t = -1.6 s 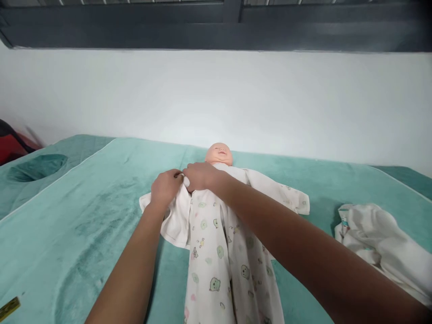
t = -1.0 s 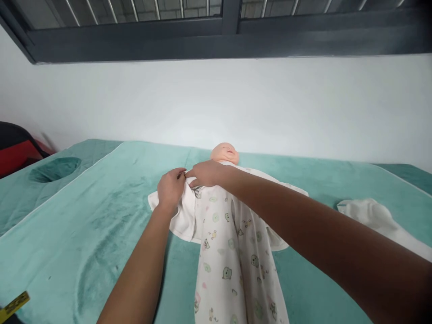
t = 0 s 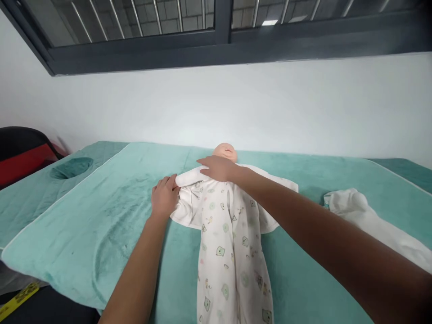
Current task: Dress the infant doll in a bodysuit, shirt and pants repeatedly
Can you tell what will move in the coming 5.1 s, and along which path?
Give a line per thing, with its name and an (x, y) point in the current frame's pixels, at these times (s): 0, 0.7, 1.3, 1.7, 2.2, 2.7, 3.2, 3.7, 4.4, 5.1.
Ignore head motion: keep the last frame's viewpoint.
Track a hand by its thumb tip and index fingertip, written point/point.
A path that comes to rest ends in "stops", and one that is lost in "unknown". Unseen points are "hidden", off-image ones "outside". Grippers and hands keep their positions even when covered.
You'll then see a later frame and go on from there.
infant doll with white body: (225, 189) (215, 184) (210, 184) (199, 180) (196, 178) (205, 184) (212, 182) (217, 177) stops
white baby shirt with pale print: (189, 207) (264, 209) (262, 205) (259, 202) (255, 199) (263, 203) (270, 198) stops
baby pants with green animal print: (232, 252) (232, 252) (232, 252) (232, 252) (232, 252) (232, 252) (224, 238) (225, 230) (226, 231) (227, 234)
left hand: (177, 186)/(177, 175) (255, 181)/(250, 176) (244, 182)/(246, 177) (231, 168)/(234, 165) (227, 166)/(231, 162) (246, 173)/(246, 169) (200, 183)/(199, 181) (206, 171)/(204, 170) (206, 174)/(204, 176) (207, 176)/(202, 186)
right hand: (203, 170)/(198, 163) (261, 176)/(252, 166) (265, 175)/(258, 168) (271, 173)/(266, 168) (273, 172)/(270, 167) (277, 165)/(275, 163) (233, 181)/(232, 175) (237, 168)/(238, 170) (238, 171)/(241, 175) (241, 186)/(251, 190)

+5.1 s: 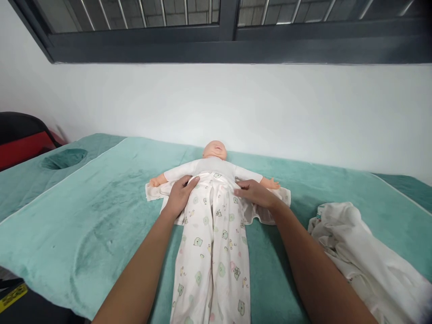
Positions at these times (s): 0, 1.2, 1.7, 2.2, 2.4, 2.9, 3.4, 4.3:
baby pants with green animal print: (213, 241) (210, 270) (209, 285) (211, 297) (210, 314) (212, 317) outside hidden
left hand: (199, 178)/(193, 188) (190, 214)/(180, 213) (194, 243)/(189, 222) (188, 241)/(182, 239) (195, 311)/(188, 241) outside/(203, 269) outside/(206, 271) unknown
right hand: (233, 192)/(244, 196) (235, 207)/(247, 211) (235, 238)/(240, 232) (232, 242)/(238, 241) outside/(234, 251) outside/(231, 278) (255, 322)/(230, 290) unknown

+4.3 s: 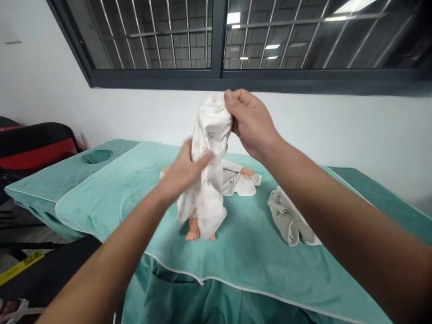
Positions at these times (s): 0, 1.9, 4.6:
infant doll with white body: (194, 225) (150, 155) (163, 152)
baby pants with green animal print: (208, 162) (171, 196) hidden
white baby shirt with teal print: (289, 216) hidden (291, 202)
left hand: (216, 156)/(207, 141) (143, 162)/(143, 155) unknown
right hand: (230, 95)/(223, 116) (187, 149)/(191, 158) (297, 214)/(295, 204)

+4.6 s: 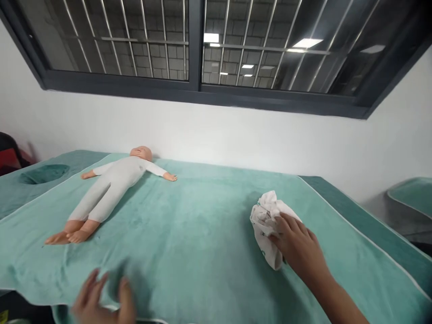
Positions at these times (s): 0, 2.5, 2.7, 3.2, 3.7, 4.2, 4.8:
white baby shirt with teal print: (270, 221) (189, 216) (192, 218) (168, 226) (161, 269) (178, 205) (175, 211)
baby pants with teal print: (270, 248) (301, 215) (303, 222) stops
right hand: (276, 233)/(274, 221) (261, 213)/(264, 206) (227, 205)/(224, 193) (177, 224)/(189, 224) (184, 239)/(195, 231) (196, 189)/(198, 188) (207, 200)/(199, 193)

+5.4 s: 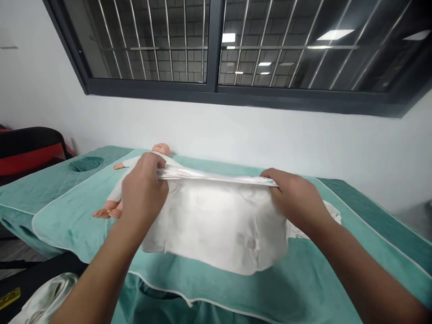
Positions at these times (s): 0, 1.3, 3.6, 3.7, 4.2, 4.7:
infant doll with white body: (135, 166) (135, 166) (160, 159) (169, 158) (218, 194) (218, 200)
white baby shirt with teal print: (216, 219) (212, 196) (194, 194) (194, 194) (194, 194) (187, 205)
left hand: (156, 178)/(164, 167) (205, 186)/(203, 176) (148, 161)/(153, 161) (158, 163)/(162, 161) (215, 206)/(212, 200) (199, 194)/(201, 195)
right hand: (279, 188)/(261, 182) (222, 187)/(224, 178) (166, 141)/(164, 146) (175, 138)/(173, 143) (219, 170)/(224, 167) (187, 187)/(190, 184)

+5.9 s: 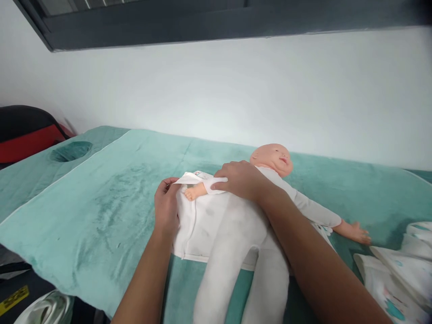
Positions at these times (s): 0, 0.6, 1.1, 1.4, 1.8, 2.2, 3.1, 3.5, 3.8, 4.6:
infant doll with white body: (248, 216) (246, 217) (255, 210) (241, 208) (247, 216) (247, 216) (232, 199) (223, 196) (221, 198) (246, 213)
white baby shirt with teal print: (203, 221) (203, 222) (204, 219) (278, 234) (308, 256) (290, 247) (288, 232) (287, 225) (292, 215) (252, 199)
left hand: (182, 184)/(180, 181) (205, 188)/(203, 187) (203, 182)/(200, 183) (203, 165)/(204, 163) (236, 192)/(240, 189) (235, 204)/(228, 182) (260, 181)/(270, 179) (258, 178)/(262, 171) (261, 177)/(260, 172) (227, 163)/(229, 162)
right hand: (212, 184)/(214, 183) (213, 177)/(213, 175) (267, 166)/(263, 180) (249, 170)/(241, 176) (244, 172)/(238, 178) (269, 181)/(269, 193) unknown

